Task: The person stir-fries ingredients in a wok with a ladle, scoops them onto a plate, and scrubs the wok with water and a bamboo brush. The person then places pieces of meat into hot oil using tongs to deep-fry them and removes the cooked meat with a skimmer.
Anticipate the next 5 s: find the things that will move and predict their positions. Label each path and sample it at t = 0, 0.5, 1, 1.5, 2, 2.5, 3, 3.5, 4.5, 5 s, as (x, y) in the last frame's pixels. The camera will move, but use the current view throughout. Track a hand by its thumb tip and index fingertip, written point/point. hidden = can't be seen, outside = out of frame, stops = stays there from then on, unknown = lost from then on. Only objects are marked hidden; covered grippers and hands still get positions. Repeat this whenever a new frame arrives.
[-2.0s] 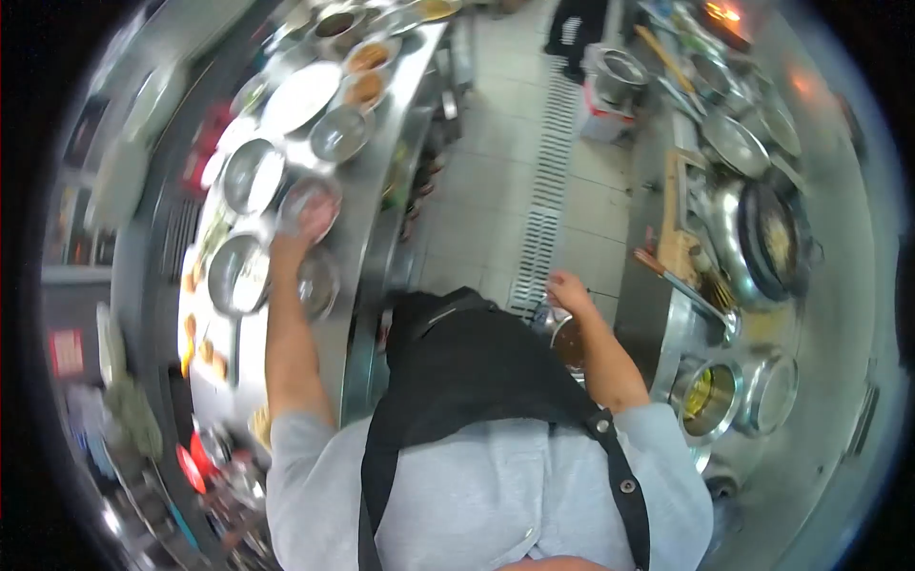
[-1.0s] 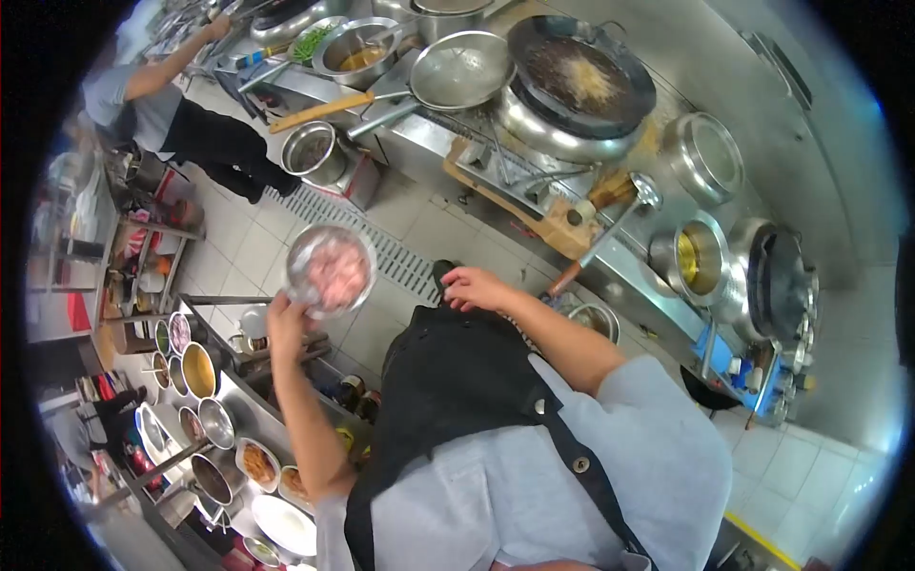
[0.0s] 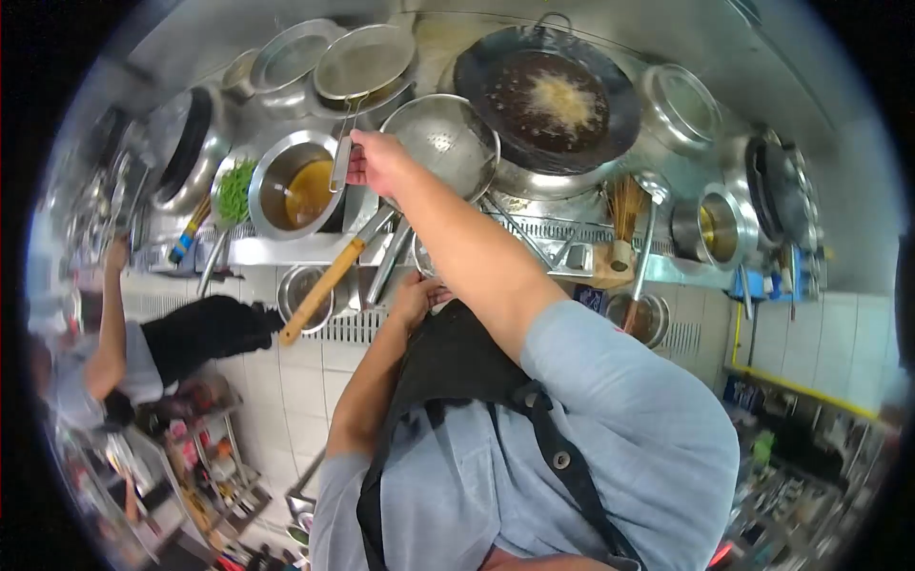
small steel bowl: (426, 257) (453, 246) (453, 246) (453, 246) (453, 246) (451, 245) (410, 256) (373, 247) (474, 235) (474, 235)
fine mesh skimmer with wire handle: (363, 61) (517, 33) (585, 100) (552, 89) (553, 83) (545, 70) (555, 68) (616, 79) (547, 98) (528, 100)
large strainer with wooden handle: (440, 146) (440, 146) (433, 157) stops
golden fried meat pieces: (562, 100) (562, 100) (562, 100) (541, 96) (541, 97) (537, 109) (537, 109) (537, 109) (525, 100) (500, 92)
pink raw meat pieces: (465, 262) (458, 248) (458, 248) (458, 248) (458, 248) (457, 249) (419, 262) (383, 250) (480, 238) (480, 238)
left hand: (434, 276)/(438, 270) (409, 303)/(409, 296) (325, 306)/(315, 299) (364, 331)/(350, 323) (452, 316)/(441, 309) (430, 272)/(430, 273) (377, 281)/(377, 282) (353, 282)/(353, 282) (416, 280)/(410, 265) (352, 320)/(356, 314)
right hand: (346, 134)/(337, 145) (530, 159)/(525, 153) (622, 178)/(619, 184) (608, 186)/(599, 181) (615, 189)/(608, 172) (599, 191)/(598, 173) (581, 178)/(583, 163) (632, 182)/(632, 170) (595, 196)/(588, 185) (554, 184)/(551, 178)

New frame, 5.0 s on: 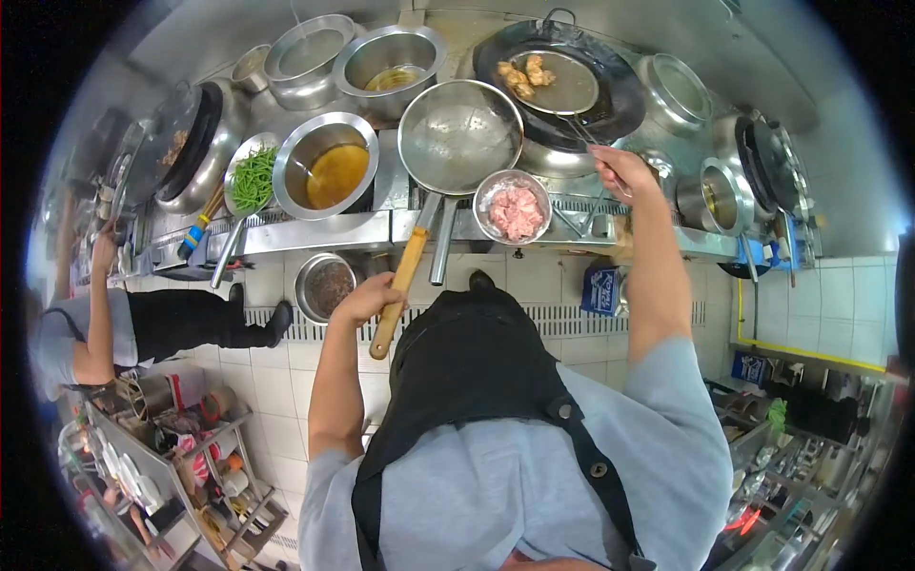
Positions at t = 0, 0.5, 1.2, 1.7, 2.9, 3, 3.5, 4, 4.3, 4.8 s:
small steel bowl: (512, 208) (512, 208) (512, 208) (512, 208) (508, 208) (506, 209) (512, 189) (492, 149) (504, 135) (505, 146)
fine mesh skimmer with wire handle: (552, 83) (539, 76) (485, 101) (499, 51) (392, 55) stops
large strainer with wooden handle: (460, 136) (423, 132) (375, 48) (376, 49) (386, 56) stops
metal tongs: (573, 221) (573, 221) (573, 221) (573, 221) (585, 209) (628, 232) (599, 237) (562, 183) (576, 153) (600, 109)
golden fried meat pieces: (525, 76) (516, 66) (463, 118) (449, 158) stops
pink raw meat pieces: (515, 211) (515, 211) (515, 211) (515, 211) (511, 213) (509, 213) (508, 190) (484, 151) (498, 137) (502, 150)
left hand: (400, 293)/(401, 289) (381, 319)/(370, 307) (354, 191)/(353, 192) (321, 163)/(338, 157) (483, 223)/(476, 226) (483, 222)/(476, 227) (485, 209)/(477, 216) (472, 178)/(467, 183) (486, 159)/(483, 161) (496, 168)/(492, 172)
right hand: (594, 153)/(587, 149) (587, 149)/(576, 147) (556, 213)/(547, 195) (487, 182)/(488, 164) (619, 230)/(614, 231) (638, 264)/(634, 258) (637, 300)/(643, 271) (599, 229)/(601, 198) (622, 194)/(616, 166) (655, 150)/(644, 125)

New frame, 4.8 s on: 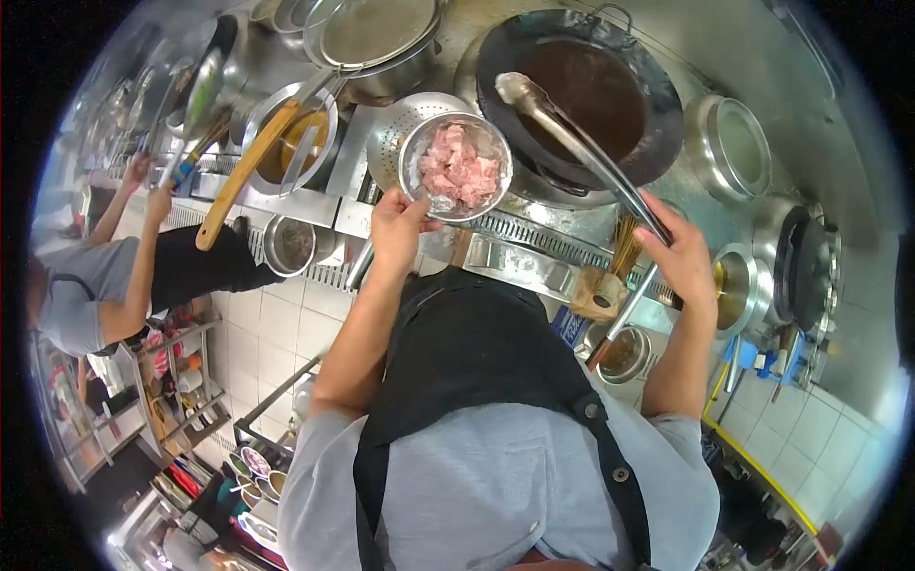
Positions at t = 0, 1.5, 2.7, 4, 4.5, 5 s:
small steel bowl: (455, 167) (442, 158) (432, 129) (438, 149) (456, 111) (442, 127)
metal tongs: (586, 154) (554, 185) (628, 166) (594, 135) (532, 212) (588, 164)
pink raw meat pieces: (457, 167) (444, 160) (441, 134) (443, 155) (451, 115) (444, 138)
left hand: (421, 198)/(415, 203) (405, 194)/(396, 205) (400, 162)/(390, 171) (407, 183)/(398, 194) (424, 159)/(416, 168) (417, 161)/(411, 165)
right hand: (635, 237)/(639, 196) (599, 267)/(616, 217) (648, 244)/(670, 207) (612, 192)/(630, 159) (571, 280)/(580, 237) (608, 226)/(620, 193)

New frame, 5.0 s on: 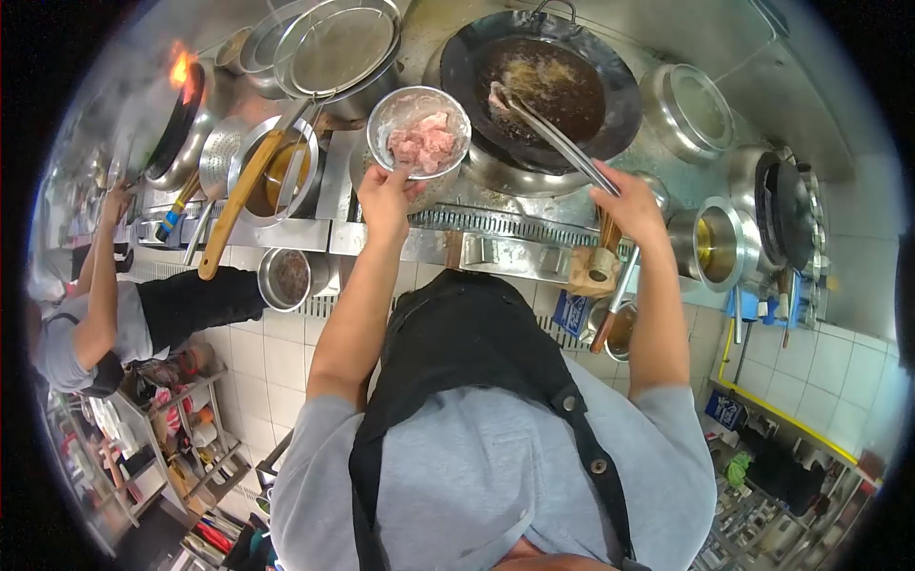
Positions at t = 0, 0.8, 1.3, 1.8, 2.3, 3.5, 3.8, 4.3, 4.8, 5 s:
small steel bowl: (419, 133) (433, 126) (433, 135) (477, 113) (454, 99) (495, 90) (523, 98) (507, 92) stops
metal tongs: (558, 140) (537, 190) (595, 163) (537, 191) (595, 179) (630, 176) (602, 173) (640, 157) (624, 192) (634, 183)
pink raw meat pieces: (422, 144) (436, 137) (432, 145) (456, 123) (443, 115) (461, 106) (482, 117) (466, 109) (539, 125) (555, 130)
left hand: (401, 166)/(396, 170) (408, 166)/(402, 175) (409, 172)/(404, 181) (446, 152)/(438, 162) (430, 132)/(423, 140) (459, 111)/(449, 119) (485, 111)/(475, 114) (469, 112)/(462, 113) (487, 109)/(478, 103) (478, 108)/(471, 102)
right hand: (588, 193)/(592, 162) (583, 246)/(583, 207) (614, 221)/(629, 190) (565, 250)/(572, 216) (615, 235)/(625, 207) (641, 228)/(651, 196) (627, 225)/(631, 193) (647, 211)/(659, 184) (639, 238)/(647, 209) (640, 235)/(653, 206)

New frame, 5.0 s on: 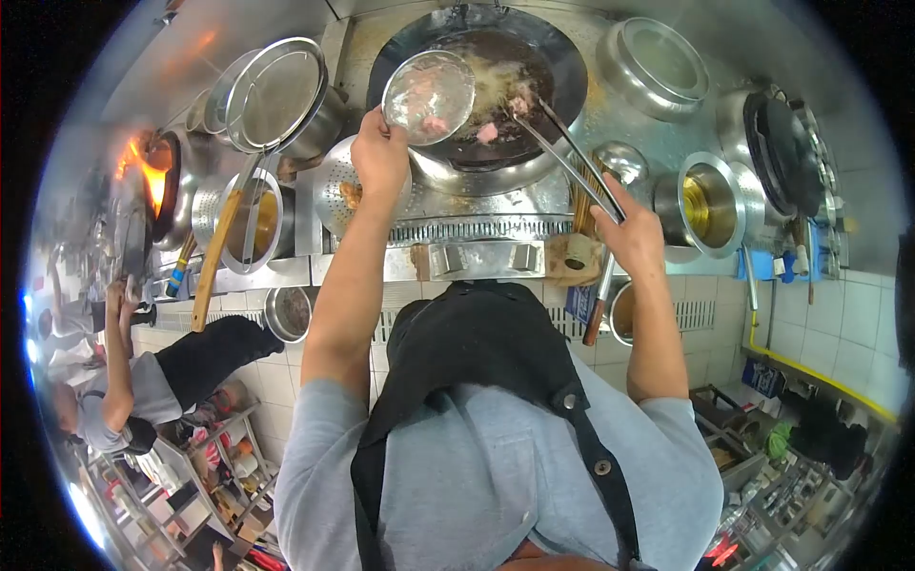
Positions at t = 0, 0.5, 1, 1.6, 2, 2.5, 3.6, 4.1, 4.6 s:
small steel bowl: (427, 97) (406, 107) (319, 264) (298, 280) (295, 262) (295, 262) (295, 262) (292, 362) outside
metal tongs: (572, 157) (507, 174) (532, 145) (479, 234) (462, 241) stops
pink raw meat pieces: (500, 120) (470, 88) stops
left hand: (391, 125)/(384, 121) (362, 138)/(355, 130) (302, 292)/(299, 300) (285, 305)/(285, 309) (295, 315)/(299, 310) (302, 564)/(289, 558) (296, 319)/(300, 318) (306, 379)/(310, 382) outside
right hand: (594, 214)/(604, 178) (547, 230)/(549, 191) (540, 205)/(566, 171) (478, 280)/(523, 255) (475, 294)/(494, 269) (403, 353)/(390, 335) (545, 312)/(542, 292) (425, 341)/(414, 331) (387, 464)/(378, 464)

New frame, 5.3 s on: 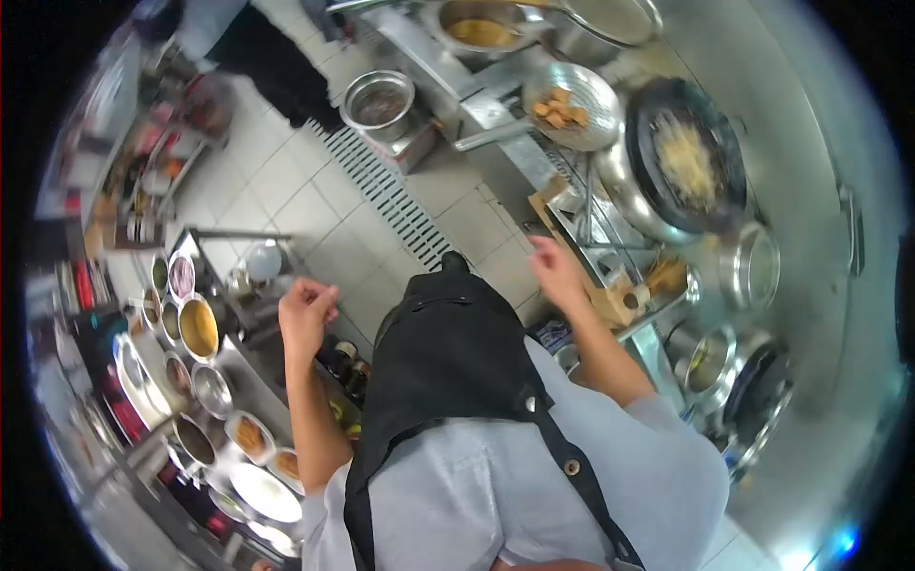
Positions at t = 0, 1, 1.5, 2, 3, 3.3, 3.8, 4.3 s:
perforated steel skimmer: (570, 106) (574, 102) (566, 99) (567, 100) (569, 101) (570, 102) (574, 103) (600, 109)
long steel ladle: (655, 314) (636, 153) (575, 122) (583, 115) (553, 116) (553, 114) (683, 295) (684, 299)
golden fried meat pieces: (559, 108) (561, 108) (554, 104) (559, 108) (566, 108) (567, 110) (566, 103) (587, 108)
left hand: (330, 288)/(323, 294) (493, 141)/(487, 148) (481, 136)/(475, 141) (478, 136)/(473, 142) (479, 140)/(474, 145) (486, 141)/(481, 146) (491, 143)/(486, 146) (501, 177)/(496, 177)
right hand: (528, 264)/(529, 246) (566, 268)/(589, 252) (524, 216)/(559, 195) (528, 216)/(563, 188) (511, 217)/(540, 189) (512, 215)/(541, 186) (605, 316)/(629, 325) (618, 267)/(622, 262)

